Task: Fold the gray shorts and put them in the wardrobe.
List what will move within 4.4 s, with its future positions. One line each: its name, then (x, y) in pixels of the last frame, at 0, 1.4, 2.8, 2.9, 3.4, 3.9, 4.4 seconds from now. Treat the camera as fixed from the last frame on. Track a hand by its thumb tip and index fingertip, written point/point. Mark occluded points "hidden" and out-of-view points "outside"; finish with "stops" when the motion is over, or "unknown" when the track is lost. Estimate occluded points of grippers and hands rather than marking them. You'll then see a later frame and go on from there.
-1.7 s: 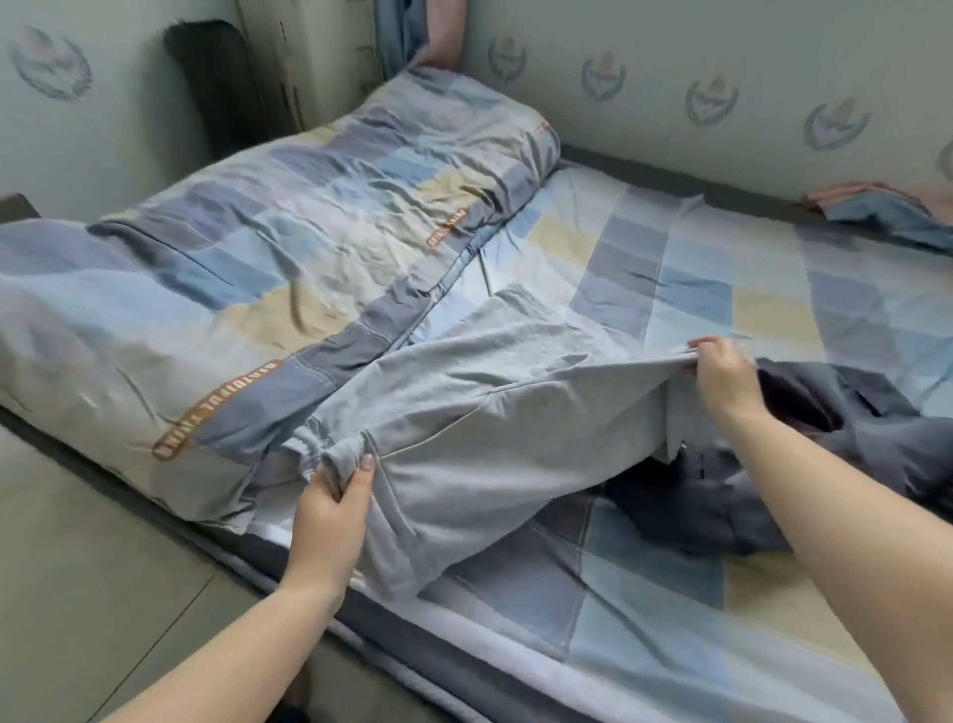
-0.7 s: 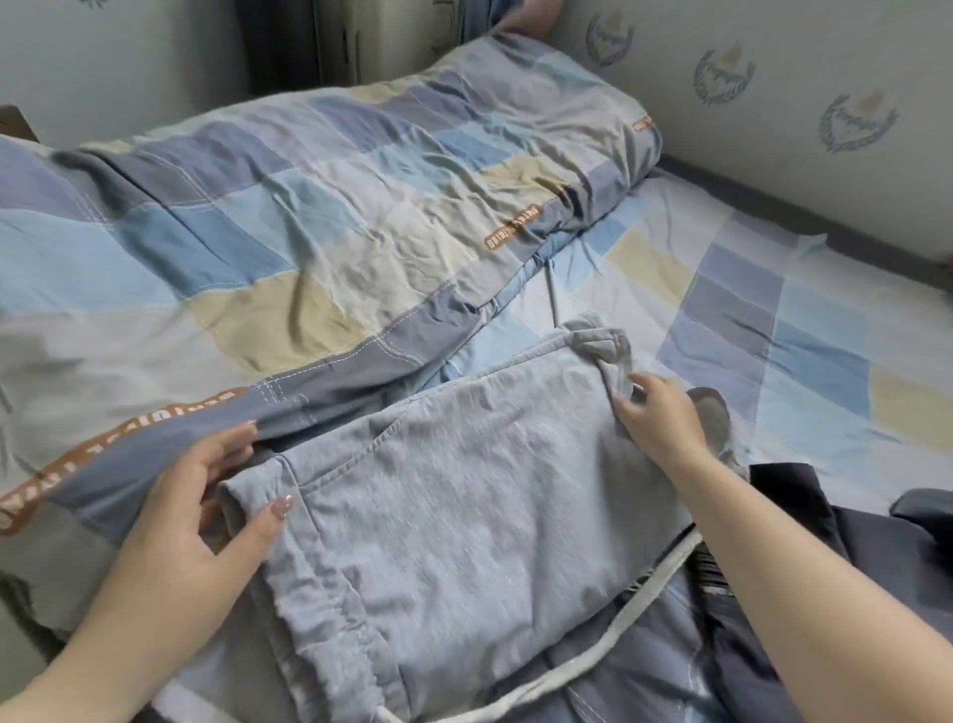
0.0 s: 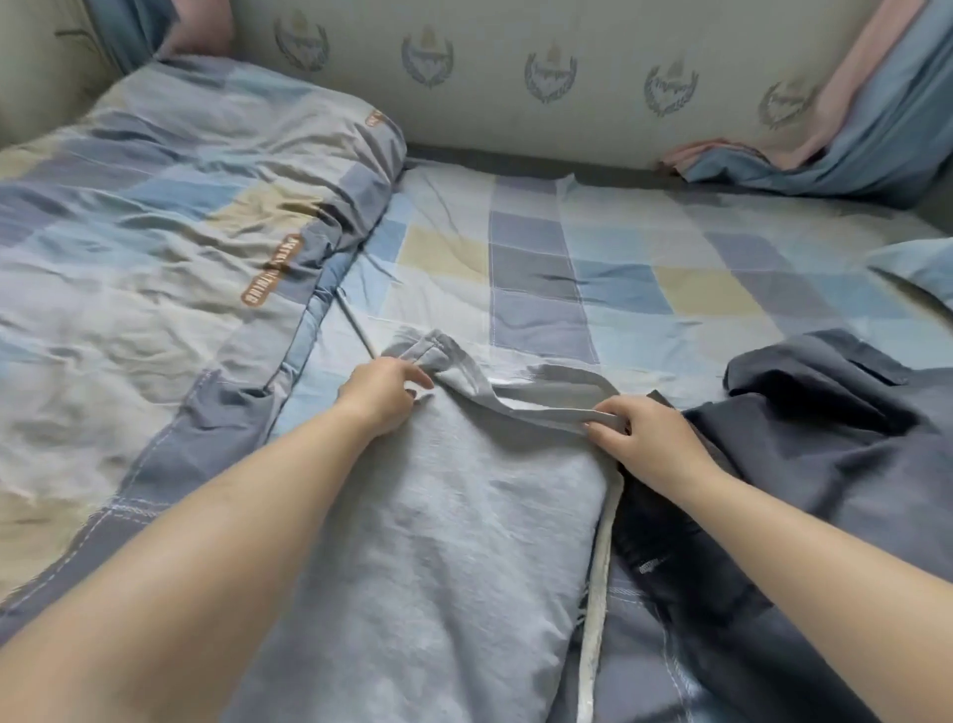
light gray drawstring shorts: (439, 552) (362, 622) (455, 467) (472, 452) (489, 468) (484, 465) (463, 456)
left hand: (410, 388)/(435, 383) (207, 631)/(302, 609) (429, 359)/(427, 337) (435, 326)/(428, 328) (473, 356)/(482, 332) (482, 401)/(469, 353) (411, 390)/(365, 405)
right hand: (581, 425)/(582, 423) outside/(404, 657) (580, 340)/(551, 351) (582, 336)/(557, 349) (631, 397)/(630, 365) (514, 439)/(534, 395) (594, 462)/(602, 471)

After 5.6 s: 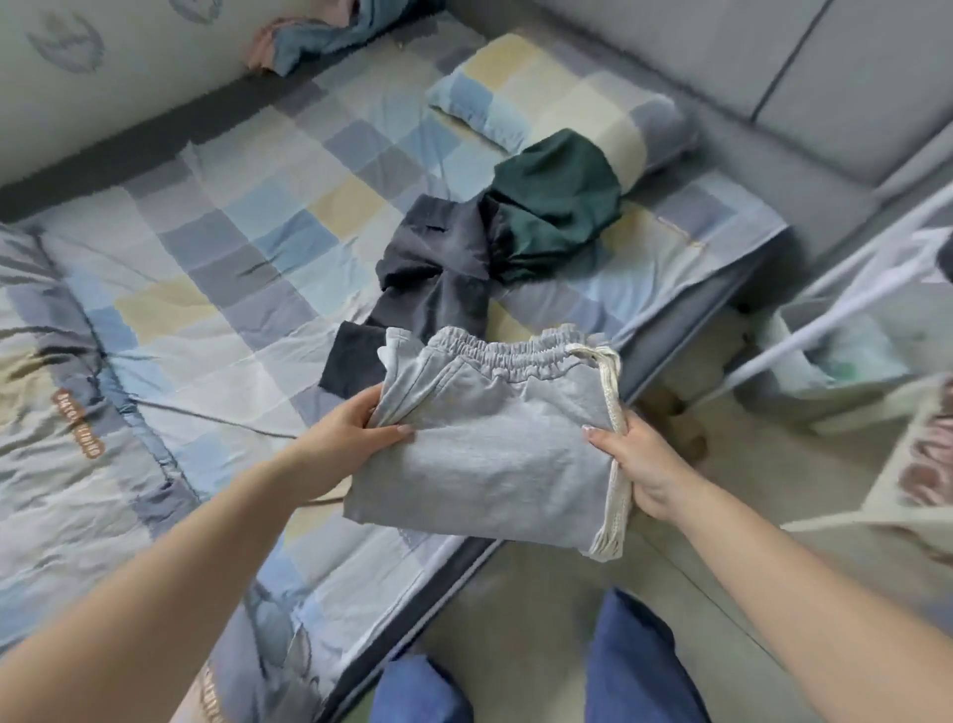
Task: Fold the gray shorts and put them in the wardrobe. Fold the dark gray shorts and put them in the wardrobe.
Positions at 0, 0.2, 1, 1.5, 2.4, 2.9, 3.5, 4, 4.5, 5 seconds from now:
light gray drawstring shorts: (488, 444) (596, 473) hidden hidden outside outside outside hidden hidden hidden
left hand: (418, 430)/(423, 393) (519, 419)/(543, 378) unknown
right hand: (580, 428)/(575, 405) (727, 501)/(728, 472) unknown

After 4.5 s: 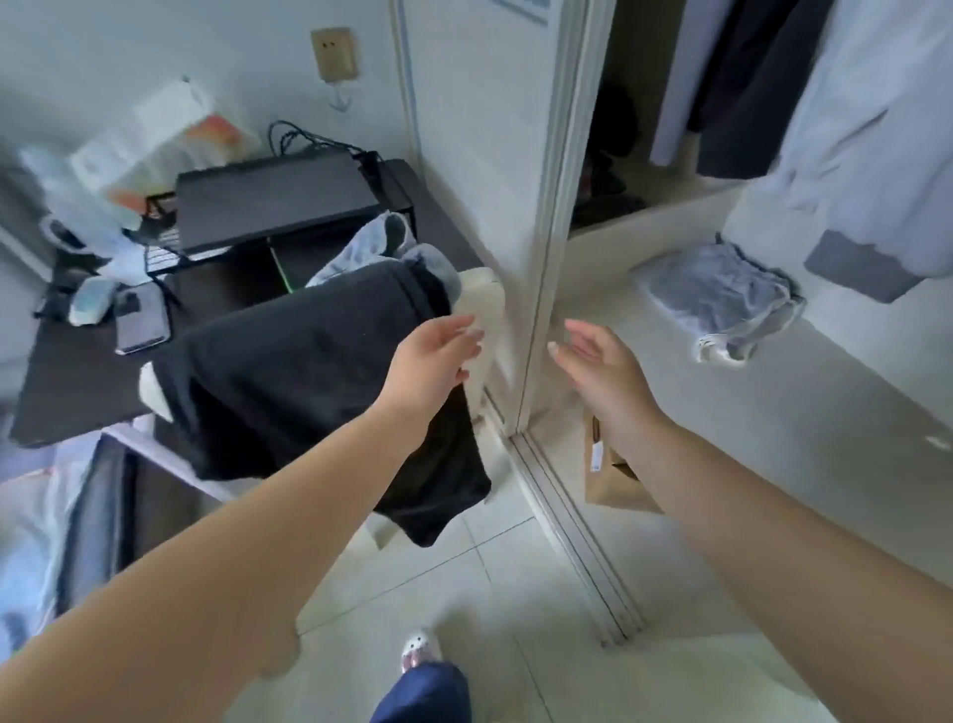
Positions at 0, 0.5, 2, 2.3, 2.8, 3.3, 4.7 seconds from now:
left hand: (474, 332)/(476, 317) outside outside outside outside outside unknown
right hand: (550, 342)/(561, 317) outside outside outside outside outside unknown

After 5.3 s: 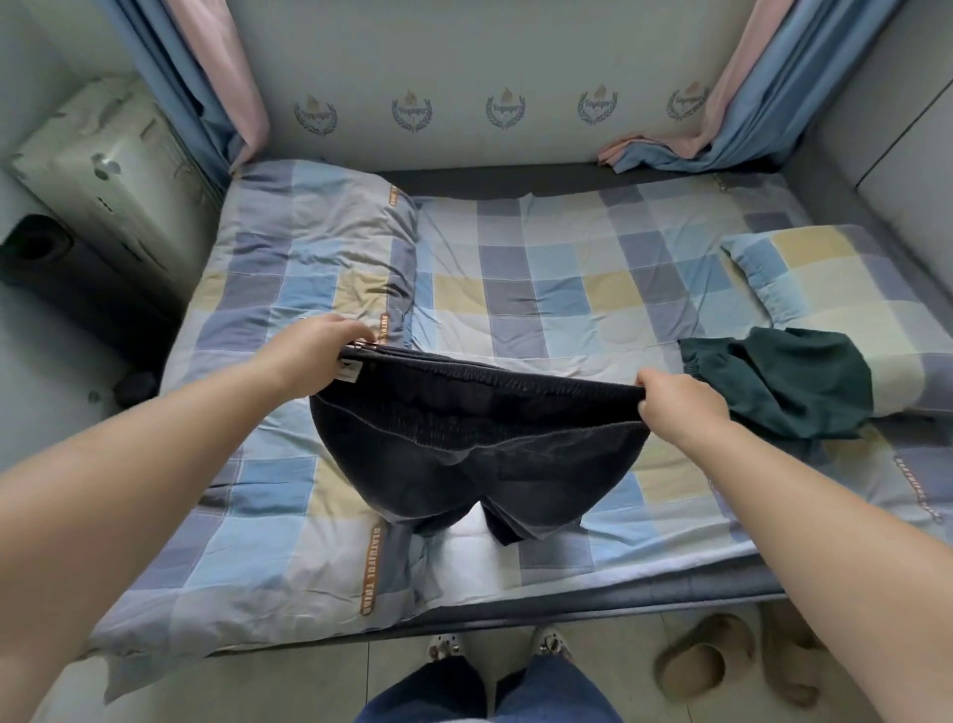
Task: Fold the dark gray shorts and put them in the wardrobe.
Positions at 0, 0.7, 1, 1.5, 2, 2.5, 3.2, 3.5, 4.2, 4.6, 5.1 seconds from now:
dark gray cargo shorts: (479, 444) (540, 449) (567, 408) (616, 252) (591, 344) (553, 494) (553, 517) (559, 520) (570, 528) (546, 529) (507, 505)
left hand: (319, 351)/(369, 336) (359, 353)/(390, 351) (404, 259)/(414, 251) (472, 106)/(493, 92) (456, 360)/(471, 352) (431, 599)/(441, 590) (616, 698)/(624, 648) (598, 644)/(633, 617) (615, 634)/(634, 606) (578, 608)/(571, 591) (473, 597)/(466, 590)
right hand: (659, 397)/(646, 396) (731, 396)/(715, 394) (791, 336)/(777, 341) (875, 164)/(862, 152) (765, 403)/(763, 388) (667, 631)/(668, 617) (665, 561)/(669, 550) (658, 499)/(664, 483) (679, 466)/(664, 451) (634, 430)/(624, 425) (503, 400)/(493, 397)

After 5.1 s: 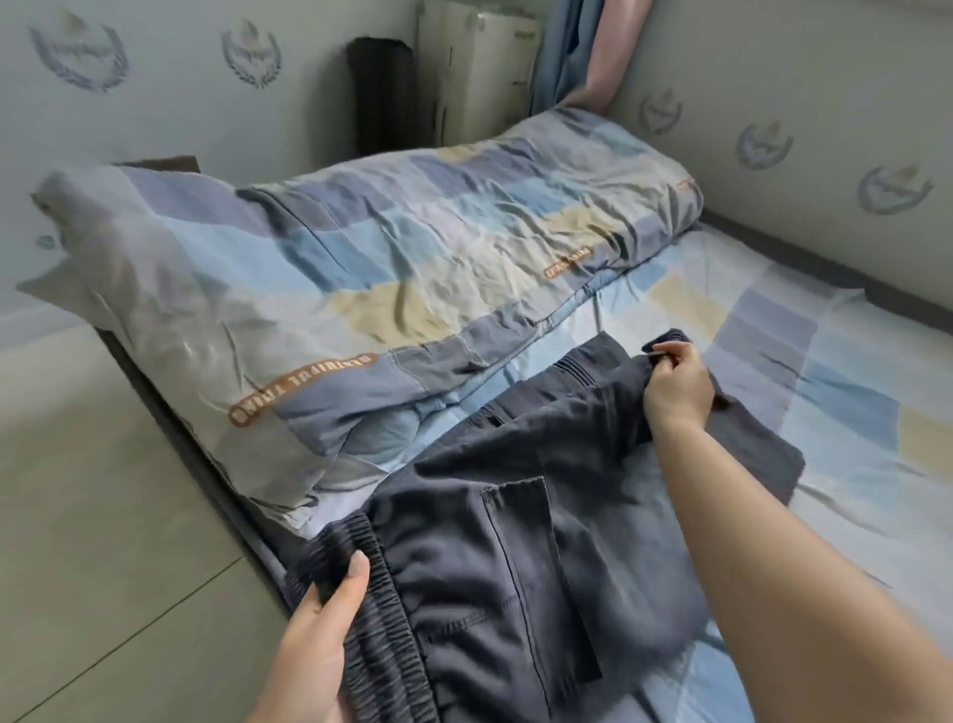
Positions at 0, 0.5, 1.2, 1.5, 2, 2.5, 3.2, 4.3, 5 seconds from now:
dark gray cargo shorts: (543, 529) (528, 515) (537, 513) (540, 503) (569, 484) (611, 430) (610, 467) (611, 444) (825, 681)
left hand: (363, 551)/(367, 535) (346, 543)/(354, 546) (339, 548)/(323, 554) (335, 528)/(348, 496) (509, 437)/(526, 413) (625, 326)/(628, 328) (643, 404)/(656, 371) (579, 384)/(582, 381) (752, 521)/(764, 497)
right hand: (673, 358)/(657, 350) (529, 394)/(543, 363) outside/(430, 655) (469, 706)/(436, 609) (626, 511)/(614, 505) (723, 389)/(711, 391) (645, 417)/(673, 395) (693, 468)/(687, 467) outside

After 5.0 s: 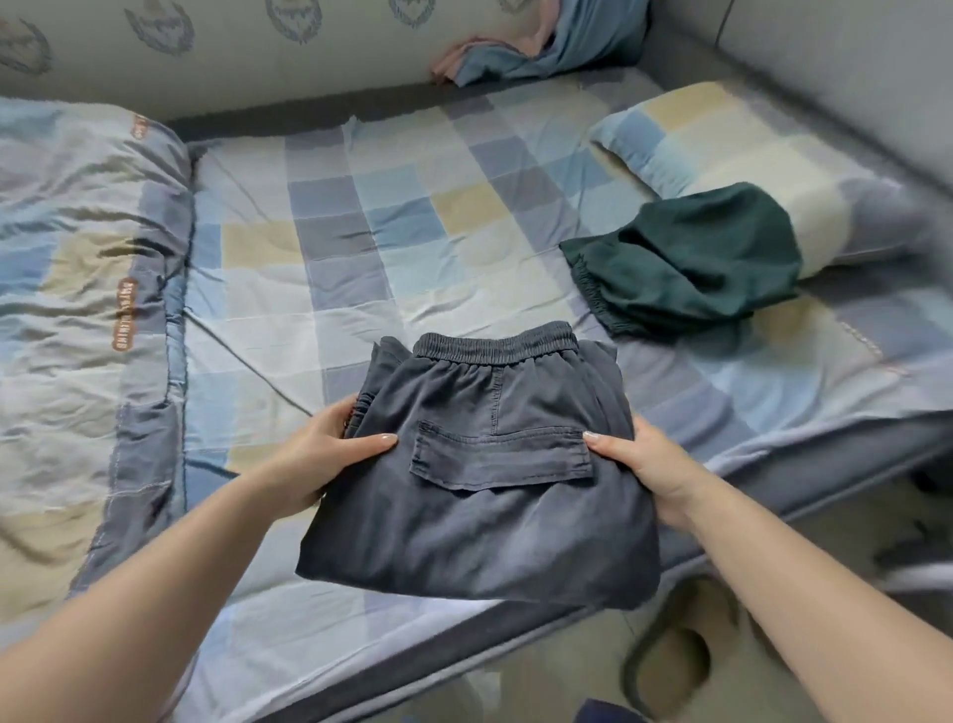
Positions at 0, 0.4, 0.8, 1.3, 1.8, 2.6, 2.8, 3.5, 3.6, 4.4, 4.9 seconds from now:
dark gray cargo shorts: (484, 470) outside hidden hidden hidden hidden hidden hidden hidden hidden hidden
left hand: (401, 440)/(403, 406) (824, 302)/(786, 261) unknown
right hand: (581, 437)/(574, 410) outside unknown

